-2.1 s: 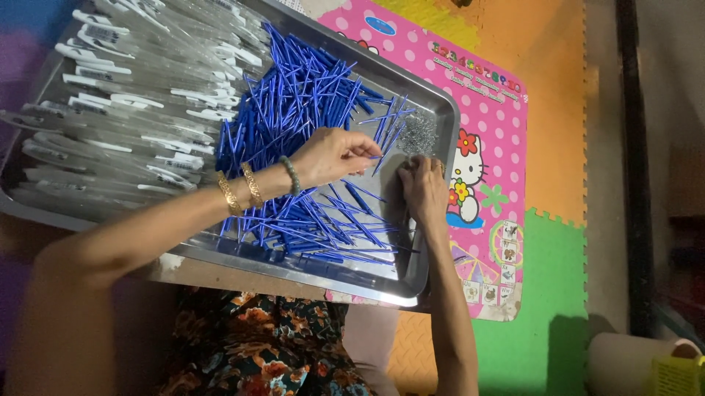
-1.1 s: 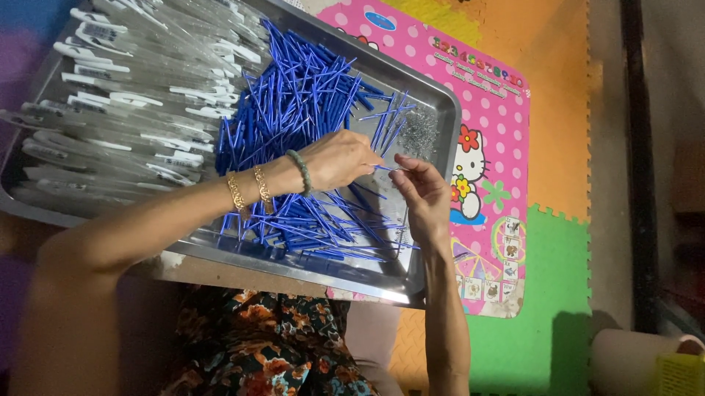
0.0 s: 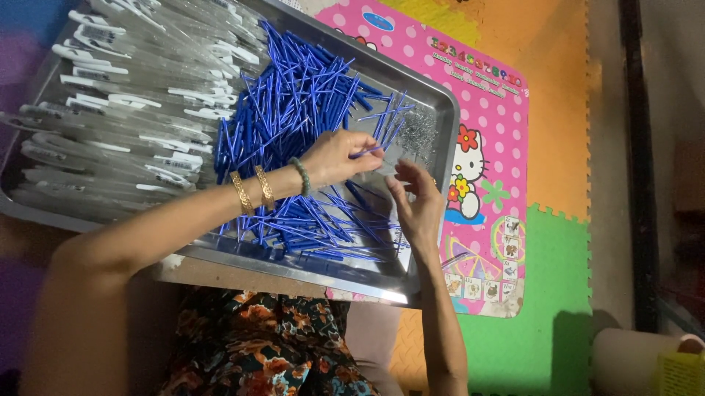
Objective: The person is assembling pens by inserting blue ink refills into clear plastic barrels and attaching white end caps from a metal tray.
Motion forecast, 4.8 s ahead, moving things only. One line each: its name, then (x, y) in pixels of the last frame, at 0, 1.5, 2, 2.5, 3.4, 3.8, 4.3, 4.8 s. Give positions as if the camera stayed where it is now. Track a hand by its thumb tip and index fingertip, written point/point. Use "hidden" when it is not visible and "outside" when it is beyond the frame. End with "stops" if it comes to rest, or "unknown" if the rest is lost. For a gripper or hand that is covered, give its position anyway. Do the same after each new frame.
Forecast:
blue ink refill: (367, 152) (387, 175) (365, 162) (389, 177) (404, 180) (411, 184) (441, 191) (421, 184)
clear pen barrel with white clip: hidden hidden hidden hidden hidden hidden (343, 184) (344, 198)
left hand: (383, 165)/(384, 158) (375, 179)/(389, 170) (372, 173)/(376, 170) (355, 190)/(380, 174) (183, 144)/(180, 139) (189, 136)/(192, 131) (331, 180)/(346, 176) (341, 197)/(354, 193)
right hand: (387, 178)/(399, 166) (398, 181)/(384, 184) (366, 185)/(358, 182) (359, 189)/(358, 188) (373, 191)/(378, 186) (377, 192)/(384, 188) (397, 191)/(409, 185) (374, 193)/(384, 186)

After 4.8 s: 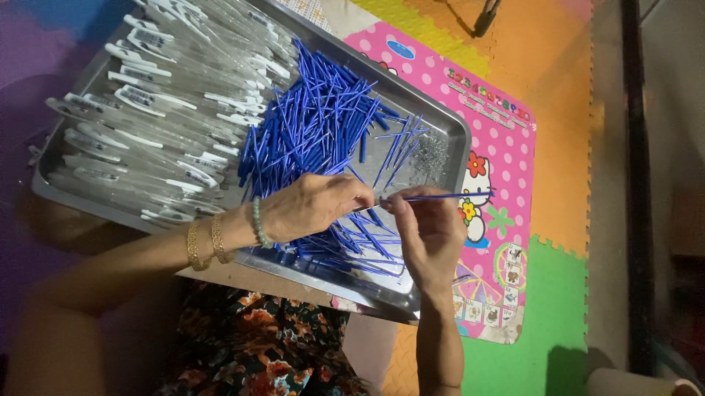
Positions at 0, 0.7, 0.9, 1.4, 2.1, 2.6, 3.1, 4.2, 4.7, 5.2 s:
blue ink refill: (438, 197) (413, 149) (405, 138) (421, 174) hidden hidden hidden hidden hidden hidden
clear pen barrel with white clip: (361, 206) (356, 191) (352, 186) (359, 205) (358, 190) (361, 199) stops
short dark blue pen tube: hidden hidden hidden hidden hidden (430, 195) (410, 195) (414, 198) (415, 197) (408, 201)
left hand: (359, 204)/(372, 201) (355, 204)/(368, 177) (353, 200)/(365, 170) (361, 215)/(379, 190) (362, 204)/(377, 174) (368, 206)/(386, 182) (367, 209)/(387, 191) (368, 212)/(382, 196) stops
right hand: (392, 202)/(402, 196) (386, 198)/(390, 186) (368, 213)/(376, 201) (407, 179)/(421, 158) (371, 224)/(375, 212) (419, 194)/(431, 185) (399, 194)/(399, 191) (419, 194)/(416, 186) (433, 193)/(430, 185) (414, 198)/(412, 190)

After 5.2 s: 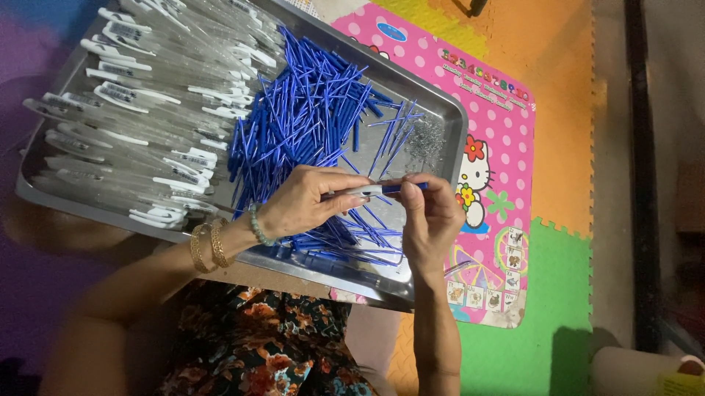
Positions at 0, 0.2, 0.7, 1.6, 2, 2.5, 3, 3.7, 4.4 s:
left hand: (359, 199)/(373, 184) (358, 200)/(371, 184) (357, 207)/(369, 188) (356, 203)/(372, 191) (353, 203)/(369, 189) (351, 202)/(367, 190) (348, 205)/(363, 191) (345, 205)/(360, 188) (352, 200)/(366, 182)
right hand: (410, 183)/(408, 175) (405, 182)/(404, 174) (412, 181)/(416, 166) (414, 179)/(415, 175) (424, 176)/(426, 173) (405, 183)/(405, 176) (398, 184)/(409, 174) (409, 182)/(416, 175) (394, 196)/(397, 175)

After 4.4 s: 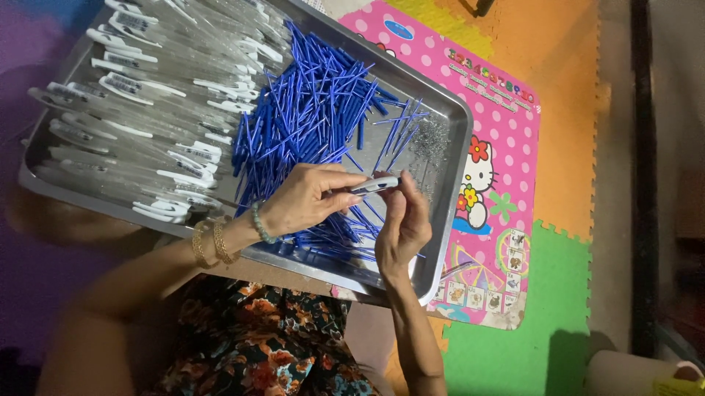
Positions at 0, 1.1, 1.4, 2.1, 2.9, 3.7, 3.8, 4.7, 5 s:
blue ink refill: hidden hidden hidden hidden (343, 149) (354, 159) (354, 155) (407, 194) (418, 194)
left hand: (358, 199)/(372, 180) (160, 142)/(190, 138) unknown
right hand: (400, 195)/(404, 174) (438, 195)/(442, 173) (400, 189)/(399, 179) (350, 164)/(352, 169) (399, 183)/(405, 182) (374, 202)/(374, 195) (373, 202)/(374, 196) (375, 210)/(373, 211) (383, 204)/(381, 201)

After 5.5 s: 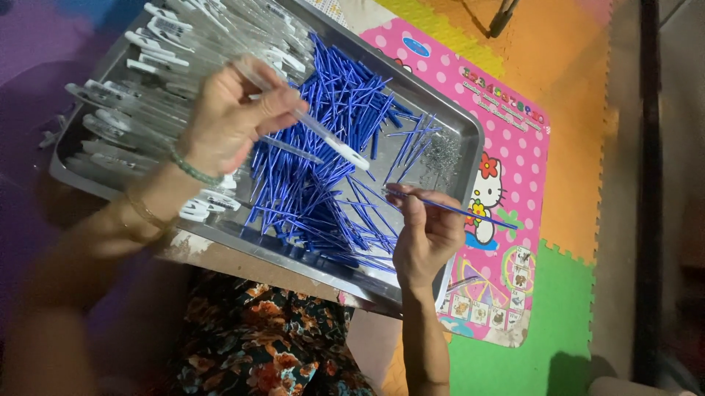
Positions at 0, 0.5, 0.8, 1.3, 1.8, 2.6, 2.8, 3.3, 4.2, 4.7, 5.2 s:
blue ink refill: (453, 209) (471, 216) (475, 213) (568, 231) (429, 214) hidden hidden hidden hidden hidden hidden
clear pen barrel with white clip: (303, 118) (343, 156) (349, 162) (392, 210) (370, 213) (354, 180) (366, 184) (373, 203) (373, 204) (375, 205) (379, 208)
short dark blue pen tube: hidden hidden hidden hidden hidden (398, 166) (419, 193) (446, 195) (425, 200) (421, 201) (411, 207)
left hand: (289, 96)/(282, 87) (317, 129)/(311, 129) (325, 137)/(319, 138) (352, 225)/(358, 185) (367, 223)/(371, 214) (360, 192)/(357, 191) (365, 198)/(366, 196) (377, 211)/(393, 191) (372, 213)/(390, 194) stops
right hand: (412, 199)/(421, 197) (433, 198)/(440, 198) (437, 197)/(443, 197) (482, 218)/(497, 220) (387, 233)/(395, 202) (394, 182)/(390, 174) (396, 206)/(400, 194) (444, 190)/(452, 189) (429, 201)/(431, 190) (418, 202)/(440, 190) (417, 205)/(416, 199)

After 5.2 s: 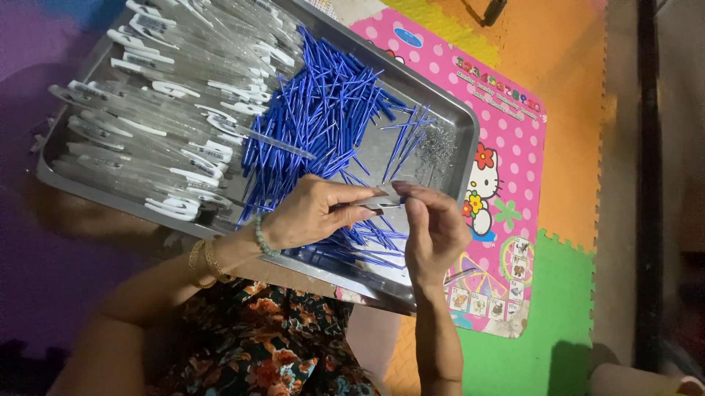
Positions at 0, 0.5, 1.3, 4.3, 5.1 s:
blue ink refill: hidden hidden hidden (440, 169) (475, 191)
right hand: (410, 198)/(409, 192) (410, 200)/(405, 196) (407, 198)/(403, 191) (418, 198)/(419, 187) (451, 190)/(452, 187)

